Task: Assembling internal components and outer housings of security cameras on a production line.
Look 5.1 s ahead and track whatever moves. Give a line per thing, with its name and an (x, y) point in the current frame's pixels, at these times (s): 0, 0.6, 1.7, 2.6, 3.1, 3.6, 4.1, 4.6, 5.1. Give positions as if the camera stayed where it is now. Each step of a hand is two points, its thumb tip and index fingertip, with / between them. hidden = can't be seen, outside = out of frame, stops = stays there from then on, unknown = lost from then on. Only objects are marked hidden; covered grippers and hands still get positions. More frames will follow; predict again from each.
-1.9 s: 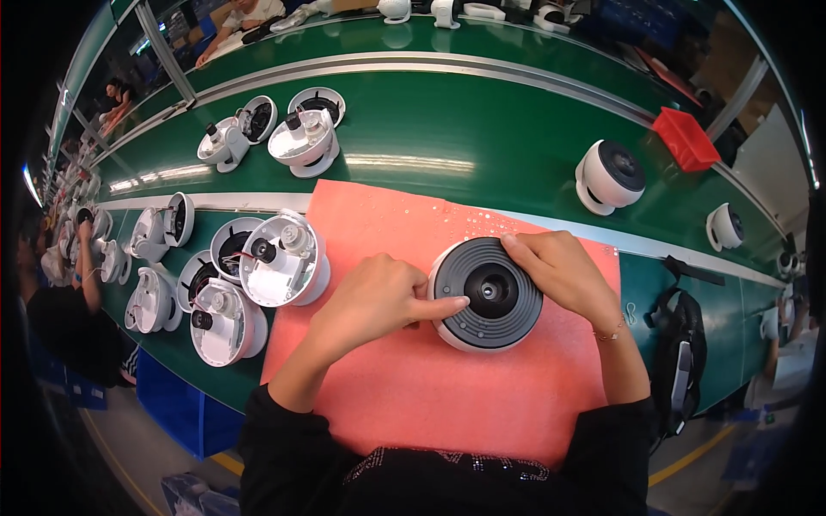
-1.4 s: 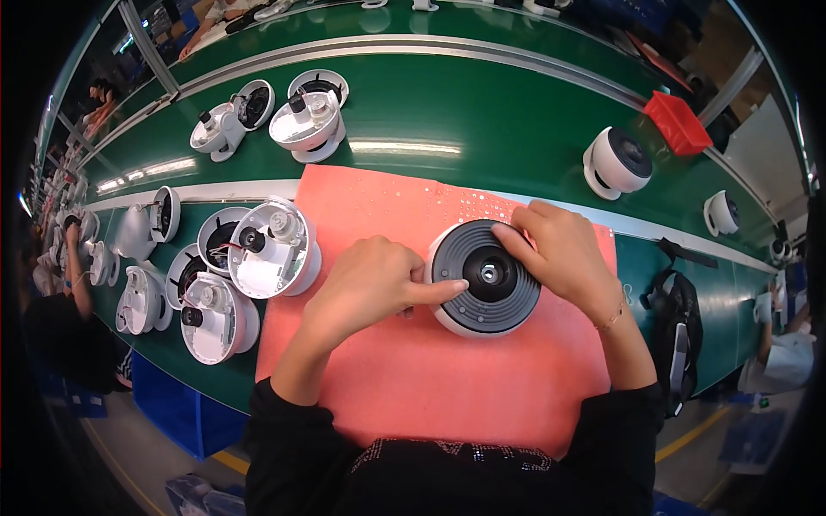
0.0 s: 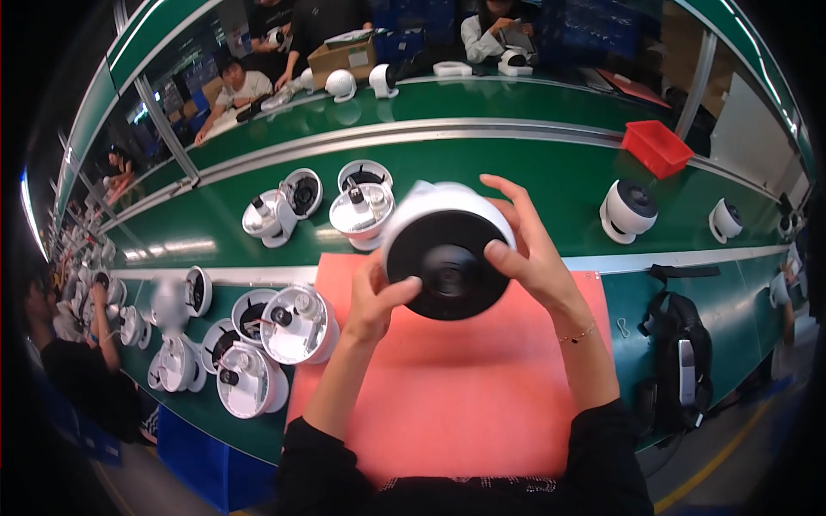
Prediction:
white dome camera with black face: (448, 253) (417, 221) (545, 208) (545, 228) stops
white dome camera with black face: (363, 209) hidden (417, 202) (462, 394) (467, 399) (475, 395) (465, 397) (468, 393) (458, 401)
left hand: (416, 287)/(414, 237) (383, 258)/(392, 198) (409, 216)/(401, 211) (505, 361)/(503, 369) (452, 435)/(475, 424) (433, 444)/(441, 430) (456, 439)/(414, 426) (447, 431)/(412, 427) (451, 430)/(409, 429)
right hand: (477, 254)/(488, 182) (419, 303)/(461, 196) (557, 206)/(563, 224) (545, 433)/(524, 397) (523, 468)/(496, 419) (514, 385)/(499, 353) (503, 394)/(503, 366) (484, 350)/(514, 357) (485, 426)/(454, 401)

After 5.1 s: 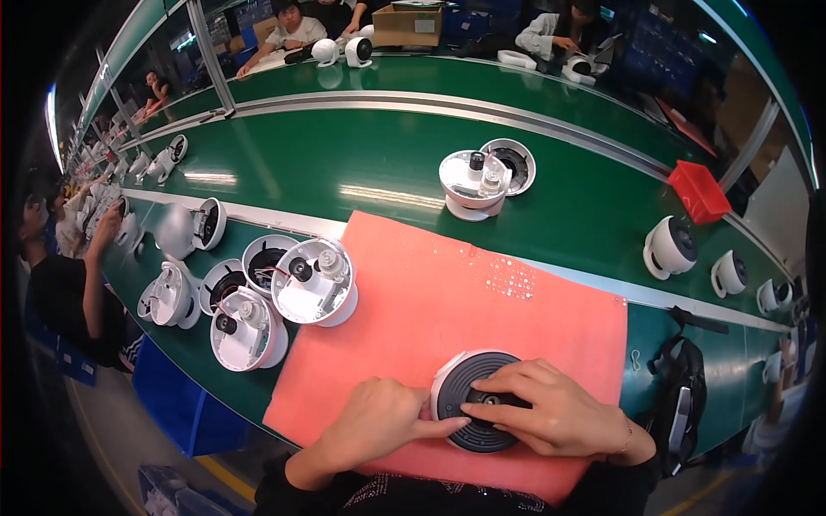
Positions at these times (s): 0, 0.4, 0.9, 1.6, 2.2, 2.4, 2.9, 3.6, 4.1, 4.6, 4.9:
white dome camera with black face: (480, 400) (486, 397) (478, 330) (420, 271) (451, 287) (429, 327) (261, 415) (214, 361) stops
white dome camera with black face: (480, 179) (480, 179) (480, 179) (480, 179) (480, 179) (480, 179) (577, 197) (546, 291) (468, 399) (458, 388) (445, 396)
left hand: (460, 426)/(414, 416) (464, 423)/(437, 408) (458, 394)/(429, 289) (390, 321)/(385, 239) (434, 342)/(418, 257) (399, 343)/(404, 304) (242, 444)/(260, 421) (177, 372)/(197, 379) (355, 378)/(417, 380) (352, 418)/(399, 371) (370, 436)/(402, 365)
right hand: (500, 431)/(477, 400) (499, 383)/(495, 356) (480, 372)/(513, 290) (457, 373)/(484, 234) (474, 292)/(486, 226) (520, 225)/(507, 219) (587, 210)/(580, 209) (601, 275)/(582, 267) (551, 341)/(512, 331) (548, 330)/(536, 328) (496, 366)/(491, 330)

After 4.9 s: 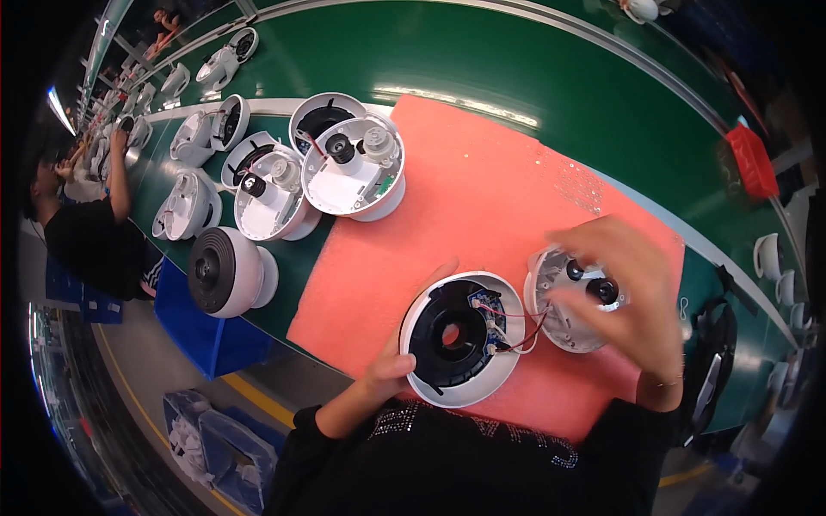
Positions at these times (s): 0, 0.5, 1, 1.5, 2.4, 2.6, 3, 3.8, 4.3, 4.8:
white dome camera with black face: (549, 310) (558, 296) (568, 293) (585, 301) (586, 308) (588, 305) (590, 306) (596, 310) (601, 297) (604, 299)
left hand: (413, 359)/(448, 272) (435, 383)/(461, 274) (419, 341)/(463, 257) (439, 344)/(460, 276) (507, 398)/(535, 357) (509, 398)/(541, 357) (525, 396)/(534, 356) (542, 385)/(543, 326) (562, 318)/(551, 277) (567, 333)/(549, 286)
right hand: (567, 281)/(567, 235) (504, 301)/(507, 288) (476, 343)/(491, 273) (504, 413)/(526, 357) (590, 417)/(611, 358) (583, 418)/(601, 364) (596, 408)/(609, 355) (614, 354)/(615, 313) (598, 359)/(640, 260) (632, 332)/(629, 276)

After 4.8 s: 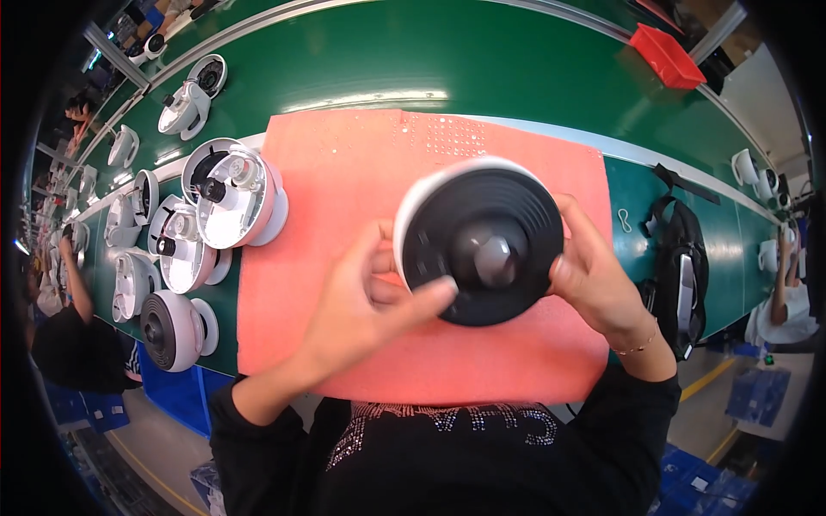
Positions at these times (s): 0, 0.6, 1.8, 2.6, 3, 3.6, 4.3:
white dome camera with black face: (480, 240) (472, 246) (470, 230) (463, 226) (461, 230) (463, 235) (388, 52)
left hand: (452, 289)/(428, 245) (428, 322)/(441, 277) (445, 282)/(405, 270) (444, 270)/(393, 275) (448, 272)/(394, 273) (461, 272)/(438, 233) (351, 141)/(345, 70)
right hand: (540, 266)/(527, 205) (557, 328)/(541, 268) (508, 208)/(513, 199) (492, 261)/(485, 212) (494, 263)/(466, 198) (498, 219)/(488, 180) (437, 92)/outside

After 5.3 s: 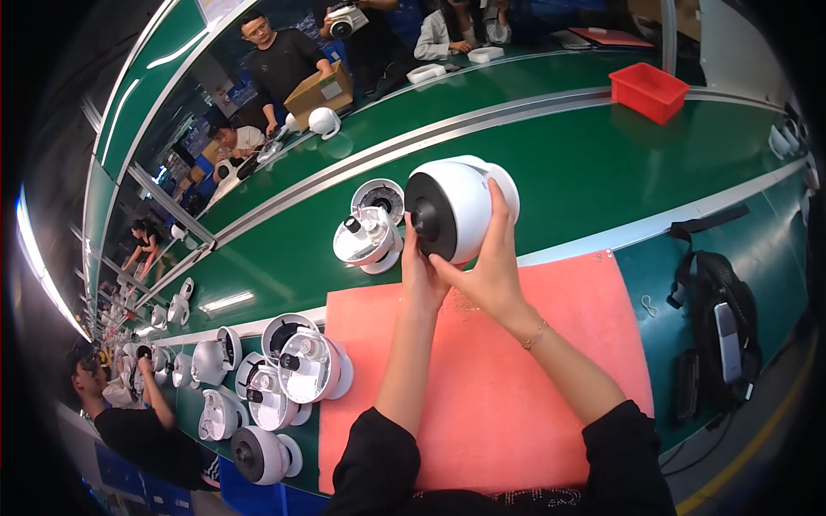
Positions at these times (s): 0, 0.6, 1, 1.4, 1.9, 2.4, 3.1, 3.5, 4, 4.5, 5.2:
white dome camera with black face: (458, 209) (525, 195) (666, 184) stops
white dome camera with black face: (370, 232) (385, 222) (406, 225) (431, 331) (454, 391) (454, 382) (447, 383) (440, 380) (431, 384) (428, 383) (381, 381)
left hand: (401, 220)/(430, 206) (369, 239)/(367, 239) (346, 229)/(372, 237) (423, 269)/(439, 272) (426, 369)/(434, 342) (452, 433)/(450, 414) (453, 408)/(420, 413) (452, 398)/(412, 412) (448, 401)/(412, 410) (449, 399)/(412, 408) (440, 405)/(403, 341)
right hand: (438, 259)/(494, 181) (533, 198)/(562, 187) (524, 248)/(484, 224) (552, 378)/(539, 360) (539, 424)/(513, 379) (501, 354)/(489, 337) (486, 349)/(505, 341) (476, 327)/(506, 327) (500, 405)/(446, 386) (481, 373)/(460, 333) (435, 380)/(440, 313)

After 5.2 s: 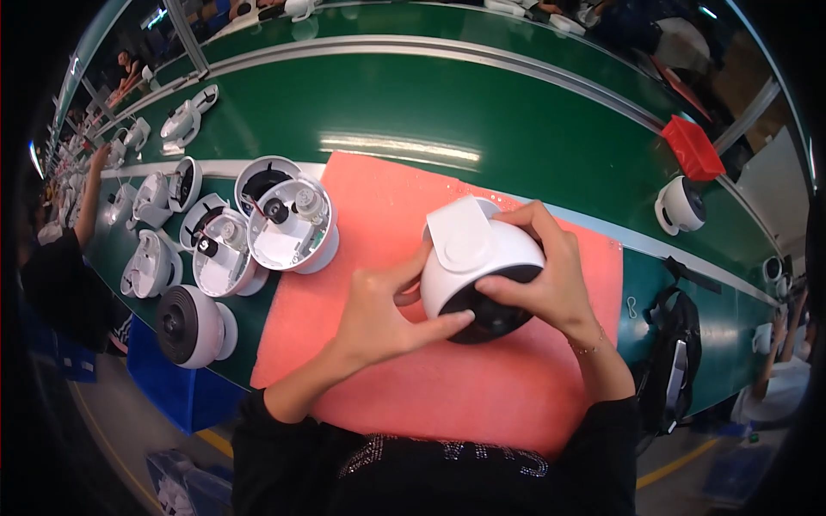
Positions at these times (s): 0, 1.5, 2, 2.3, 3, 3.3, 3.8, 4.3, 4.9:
white dome camera with black face: (481, 271) (573, 154) (598, 163) stops
white dome camera with black face: (290, 223) (298, 223) (307, 219) (321, 244) (397, 320) (434, 309) (442, 300) (445, 305) (425, 315)
left hand: (463, 320)/(438, 234) (264, 269)/(272, 254) (282, 243)/(290, 232) (257, 235)/(295, 224) (444, 311)/(439, 314) (445, 279)/(450, 245) (401, 399)/(382, 330) (404, 344)/(424, 312) (414, 355)/(426, 311)
right hand: (474, 291)/(501, 221) (543, 153)/(534, 167) (477, 189)/(485, 142) (462, 231)/(449, 180) (504, 392)/(500, 350) (498, 396)/(501, 350) (525, 310)/(495, 307) (520, 347)/(502, 287) (467, 322)/(438, 266)

